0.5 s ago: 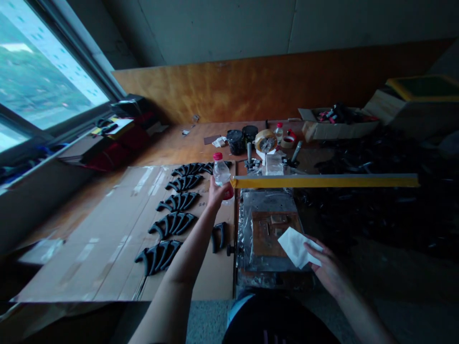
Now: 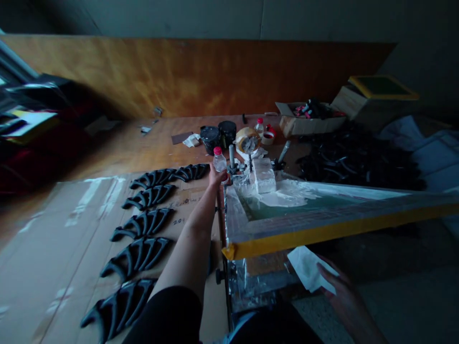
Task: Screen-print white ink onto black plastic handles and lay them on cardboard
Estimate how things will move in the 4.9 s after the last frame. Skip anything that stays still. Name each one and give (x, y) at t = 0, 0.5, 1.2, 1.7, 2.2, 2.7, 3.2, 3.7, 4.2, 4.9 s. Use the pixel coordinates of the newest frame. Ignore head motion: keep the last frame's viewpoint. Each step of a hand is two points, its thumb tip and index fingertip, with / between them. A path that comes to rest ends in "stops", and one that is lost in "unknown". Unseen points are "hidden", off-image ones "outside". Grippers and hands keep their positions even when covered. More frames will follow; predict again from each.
white wiping tissue: (310, 269) (301, 251) (279, 255) (251, 263) (253, 263) (282, 280) (278, 267) (248, 258) (249, 258) (311, 250)
black plastic handle: (209, 257) (209, 257) (243, 281) (254, 301) (258, 306) (205, 320) outside outside outside hidden
black plastic handle: (199, 271) (199, 271) (199, 271) (199, 271) (199, 271) (199, 271) (195, 270) (249, 289) (250, 288) (195, 303)
right hand: (319, 265)/(314, 257) (305, 248)/(302, 240) (281, 256)/(274, 250) (257, 276)/(241, 270) (264, 283)/(245, 276) (281, 275)/(271, 268) (279, 262)/(271, 252) (254, 273)/(239, 266) (259, 277)/(242, 270) (320, 239)/(308, 235)

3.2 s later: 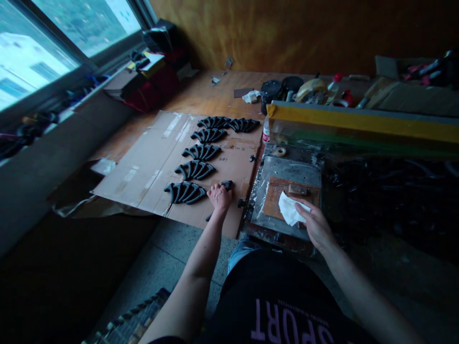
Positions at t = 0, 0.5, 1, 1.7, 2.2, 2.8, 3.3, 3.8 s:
white wiping tissue: (291, 209) (268, 198) (268, 198) (332, 216) (361, 154) hidden hidden hidden
yellow-edged printing screen frame: (351, 130) (351, 130) (351, 130) (351, 130) (351, 130) (351, 130) (351, 130) (325, 192)
black plastic handle: (227, 186) (261, 213) (262, 213) (221, 204) (250, 195) hidden hidden hidden
left hand: (230, 190)/(225, 190) (261, 217)/(260, 216) (260, 216)/(259, 216) (225, 207)/(219, 206) (250, 199)/(242, 198) (339, 213)/(340, 199) (269, 163)/(262, 158) (263, 172)/(268, 177)
right hand: (295, 204)/(290, 199) (269, 208)/(258, 199) (272, 214)/(259, 203) (348, 210)/(336, 206) (367, 152)/(363, 143) (361, 154)/(359, 150) (300, 202)/(290, 196) (351, 184)/(341, 177)

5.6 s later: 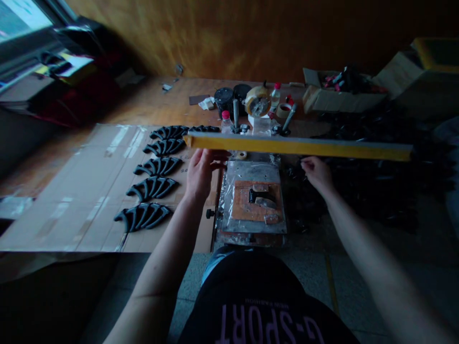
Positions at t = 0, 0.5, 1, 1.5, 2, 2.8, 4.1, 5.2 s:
yellow-edged printing screen frame: (283, 148) (286, 140) (287, 139) (285, 140) (286, 140) (286, 138) (282, 135) (280, 143)
black plastic handle: (260, 196) (261, 196) (258, 198) (258, 198) (258, 198) (258, 198) (259, 197) (240, 195)
left hand: (208, 146)/(220, 149) (208, 139)/(222, 145) (208, 138)/(217, 151) (209, 139)/(218, 148) (208, 138)/(217, 150) (209, 139)/(217, 149) (209, 139)/(217, 150) (253, 206)/(247, 204)
right hand: (303, 162)/(302, 162) (271, 192)/(271, 194) (265, 165)/(265, 166) (266, 153)/(266, 155) (265, 151)/(267, 155) (267, 155)/(266, 156) (264, 209)/(263, 209) (292, 165)/(287, 167)

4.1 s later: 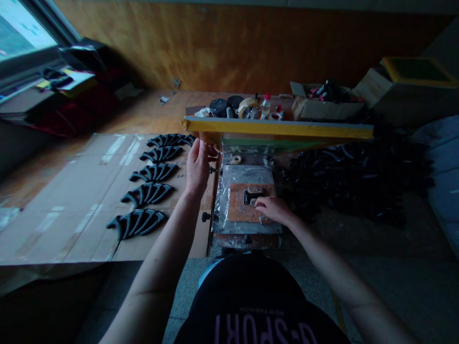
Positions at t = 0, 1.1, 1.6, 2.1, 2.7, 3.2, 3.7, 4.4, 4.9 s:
white wiping tissue: hidden hidden hidden (281, 154) (274, 182) (262, 196) (269, 202) (275, 166) (278, 147)
black plastic handle: (253, 197) (235, 195) hidden hidden (257, 206) (254, 208) (255, 207) hidden hidden
left hand: (204, 140)/(212, 150) (248, 206)/(243, 206) unknown
right hand: (258, 209)/(257, 210) (284, 167)/(279, 169) unknown

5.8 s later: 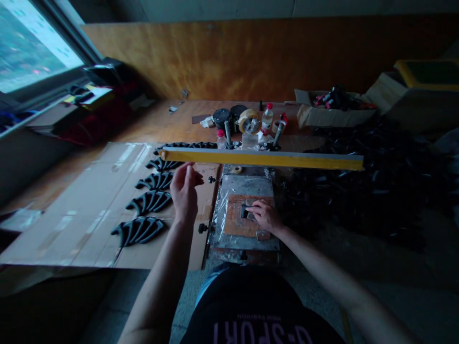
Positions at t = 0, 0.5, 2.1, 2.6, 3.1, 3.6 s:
yellow-edged printing screen frame: (258, 159) (241, 209) (251, 177) (256, 157) stops
black plastic handle: (250, 211) hidden (240, 213) (242, 210) (237, 216) (254, 209)
left hand: (193, 170)/(199, 169) (204, 201)/(213, 202) (192, 168)/(207, 170) (243, 221)/(248, 225) (249, 227)/(247, 224) (258, 225)/(253, 222)

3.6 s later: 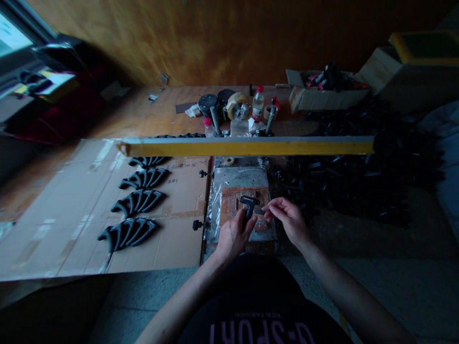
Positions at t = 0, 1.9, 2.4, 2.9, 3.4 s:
white wiping tissue: hidden hidden (248, 200) (254, 207) (287, 150)

